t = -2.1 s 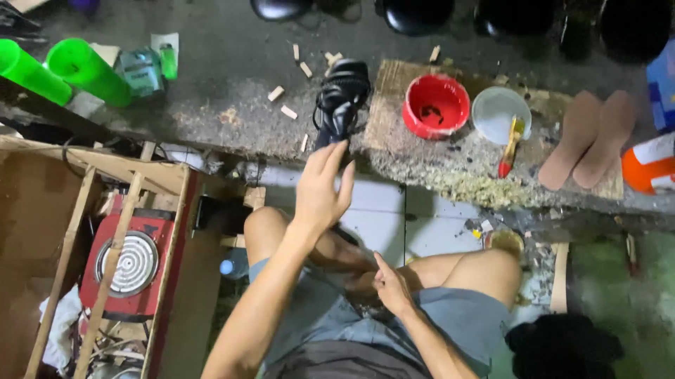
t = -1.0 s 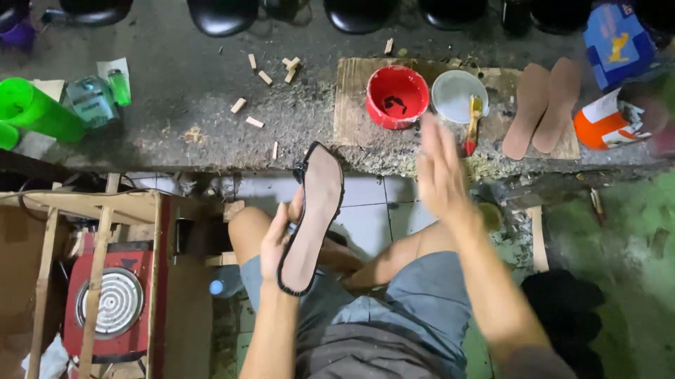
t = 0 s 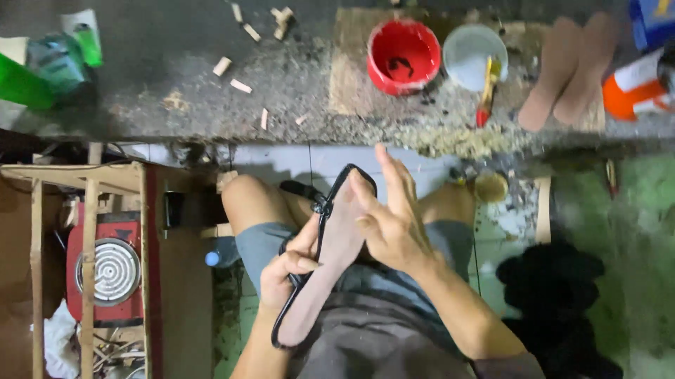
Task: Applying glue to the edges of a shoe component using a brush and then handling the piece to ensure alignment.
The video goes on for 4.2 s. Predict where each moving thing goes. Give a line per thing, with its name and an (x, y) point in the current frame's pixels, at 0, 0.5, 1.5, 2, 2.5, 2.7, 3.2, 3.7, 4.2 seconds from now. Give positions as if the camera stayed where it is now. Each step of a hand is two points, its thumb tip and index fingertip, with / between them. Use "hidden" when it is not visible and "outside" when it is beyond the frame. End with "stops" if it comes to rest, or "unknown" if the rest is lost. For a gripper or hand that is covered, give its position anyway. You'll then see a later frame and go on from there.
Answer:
black strappy sandal with tan underside: (327, 258) (331, 267) (323, 266) (320, 260) (315, 255) (306, 256) (285, 252) (319, 264) (320, 269)
left hand: (305, 263)/(324, 215) (308, 276)/(320, 291) (303, 272)/(319, 226) (308, 272)/(321, 225) (307, 272)/(319, 222) (297, 264)/(305, 218) (258, 241)/(281, 205) (290, 263)/(314, 217) (295, 269)/(318, 223)
right hand: (362, 219)/(354, 176) (371, 234)/(363, 190) (348, 246)/(337, 218) (348, 245)/(330, 218) (358, 227)/(335, 219) (373, 157)/(354, 141) (402, 88)/(395, 96) (349, 245)/(332, 210) (348, 263)/(333, 232)

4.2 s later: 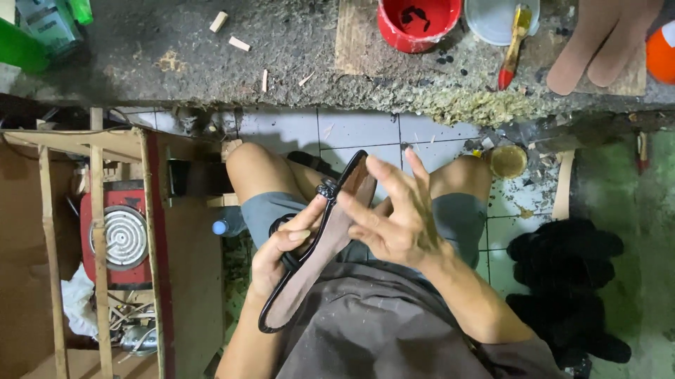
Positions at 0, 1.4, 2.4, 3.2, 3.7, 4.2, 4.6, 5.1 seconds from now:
black strappy sandal with tan underside: (322, 242) (323, 244) (323, 240) (315, 235) (290, 223) (311, 217) (318, 224) (328, 216)
left hand: (297, 242)/(322, 195) (303, 242)/(325, 198) (310, 240)/(329, 198) (306, 234)/(318, 197) (241, 205)/(285, 178) (271, 199)/(310, 172) (281, 206)/(322, 176) (288, 203)/(326, 175)
right hand: (351, 236)/(335, 205) (365, 205)/(359, 178) (346, 253)/(333, 231) (375, 202)/(359, 188) outside/(411, 8) (330, 246)/(314, 210) (342, 218)/(326, 180) (362, 223)/(345, 185)

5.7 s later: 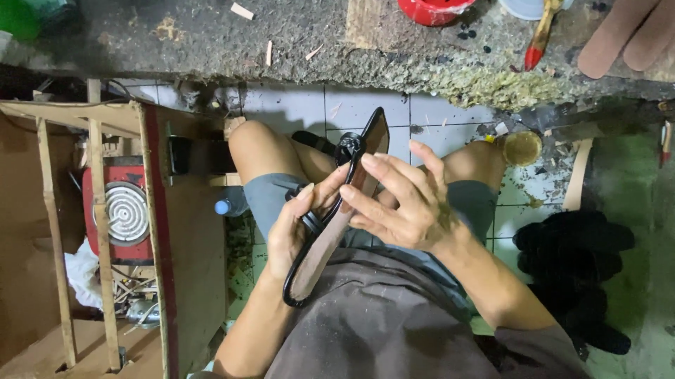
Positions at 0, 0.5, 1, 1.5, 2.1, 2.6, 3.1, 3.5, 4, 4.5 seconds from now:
black strappy sandal with tan underside: (337, 208) (342, 187) (337, 182) (338, 174) (302, 179) (339, 175) (338, 176) (349, 176) (350, 179) (352, 191)
left hand: (302, 192)/(341, 165) (293, 185)/(340, 152) (286, 189)/(320, 154) (291, 179)/(314, 141) (251, 180)/(288, 149) (289, 183)/(325, 147) (286, 189)/(322, 151) (304, 188)/(346, 157) (307, 189)/(349, 161) (311, 186)/(349, 160)
right hand: (352, 224)/(341, 194) (364, 224)/(351, 180) (356, 240)/(344, 202) (336, 242)/(325, 205) outside (354, 222)/(337, 174) (355, 227)/(344, 193) (353, 220)/(344, 190) (358, 241)/(336, 212) (404, 176)/(409, 130)

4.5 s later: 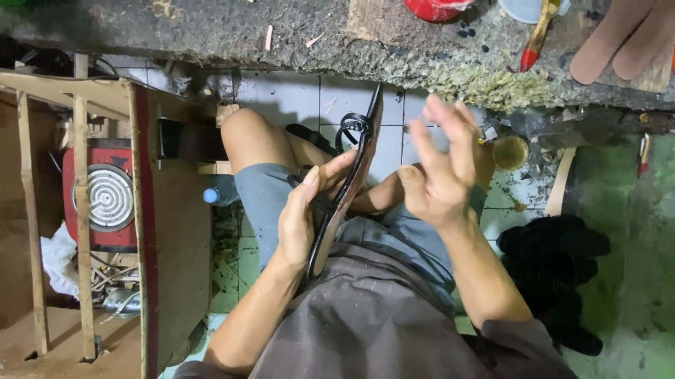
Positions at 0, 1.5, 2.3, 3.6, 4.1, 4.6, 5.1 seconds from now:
black strappy sandal with tan underside: (348, 181) (337, 176) (312, 161) (354, 144) (358, 148) (357, 136) (311, 148)
left hand: (308, 174)/(346, 151) (285, 164)/(321, 135) (254, 156)/(295, 131) (303, 153)/(346, 127) (312, 148)/(352, 124) (309, 148)/(341, 115) (260, 144)/(290, 118)
right hand: (402, 168)/(409, 121) (364, 184)/(353, 143) outside (336, 224)/(325, 191) (339, 203)/(358, 199) (340, 229)/(331, 180) (421, 39)/(427, 34)

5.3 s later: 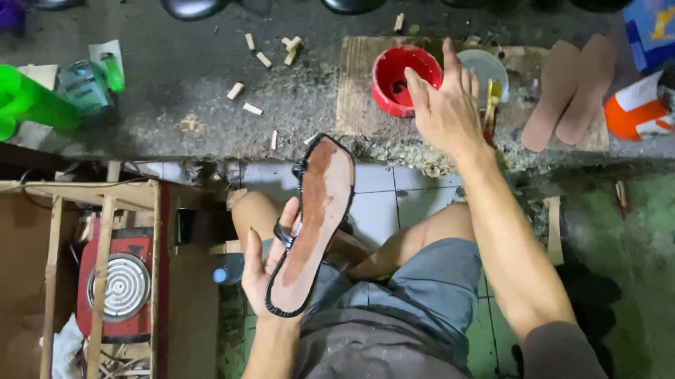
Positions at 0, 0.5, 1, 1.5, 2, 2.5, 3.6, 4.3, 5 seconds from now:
black strappy sandal with tan underside: (313, 225) (319, 204) (355, 193) (352, 192) (349, 201) (353, 200) (309, 217) (344, 204) (371, 243)
left hand: (252, 232)/(294, 205) (259, 210)/(297, 180) (288, 208)/(324, 171) (281, 216)/(320, 173) (281, 227)/(316, 181) (284, 215)/(323, 177) (238, 231)/(283, 190) (280, 220)/(313, 180) (315, 222)/(359, 206)
right hand: (414, 80)/(417, 74) (416, 141)/(410, 124) (362, 269)/(344, 236) (339, 283)/(325, 251) (342, 279)/(328, 256) (335, 300)/(321, 265) (427, 81)/(416, 75) (348, 299)/(330, 255) (347, 320)/(332, 282)

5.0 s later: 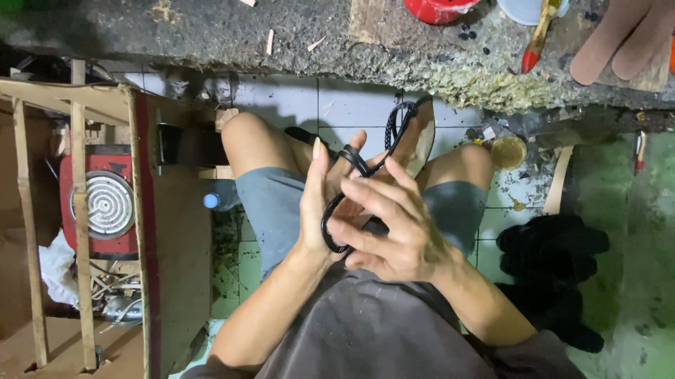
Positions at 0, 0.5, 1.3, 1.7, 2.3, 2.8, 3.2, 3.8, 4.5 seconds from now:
black strappy sandal with tan underside: (380, 177) (378, 184) (378, 205) (376, 207) (347, 190) (339, 153) (238, 190) (290, 212) (334, 231)
left hand: (317, 147)/(368, 134) (331, 142)/(374, 153) (358, 151)/(386, 175) (361, 155)/(388, 180) (308, 144)/(354, 165) (282, 174)/(313, 173) (176, 174)/(201, 197) (250, 181)/(270, 169) (299, 212)/(291, 228)
right hand: (348, 258)/(333, 218) (355, 258)/(335, 215) (358, 249)/(332, 200) (348, 256)/(323, 211) (398, 238)/(385, 194) (424, 170)/(425, 164) (412, 58)/(422, 25) outside (356, 222)/(339, 175)

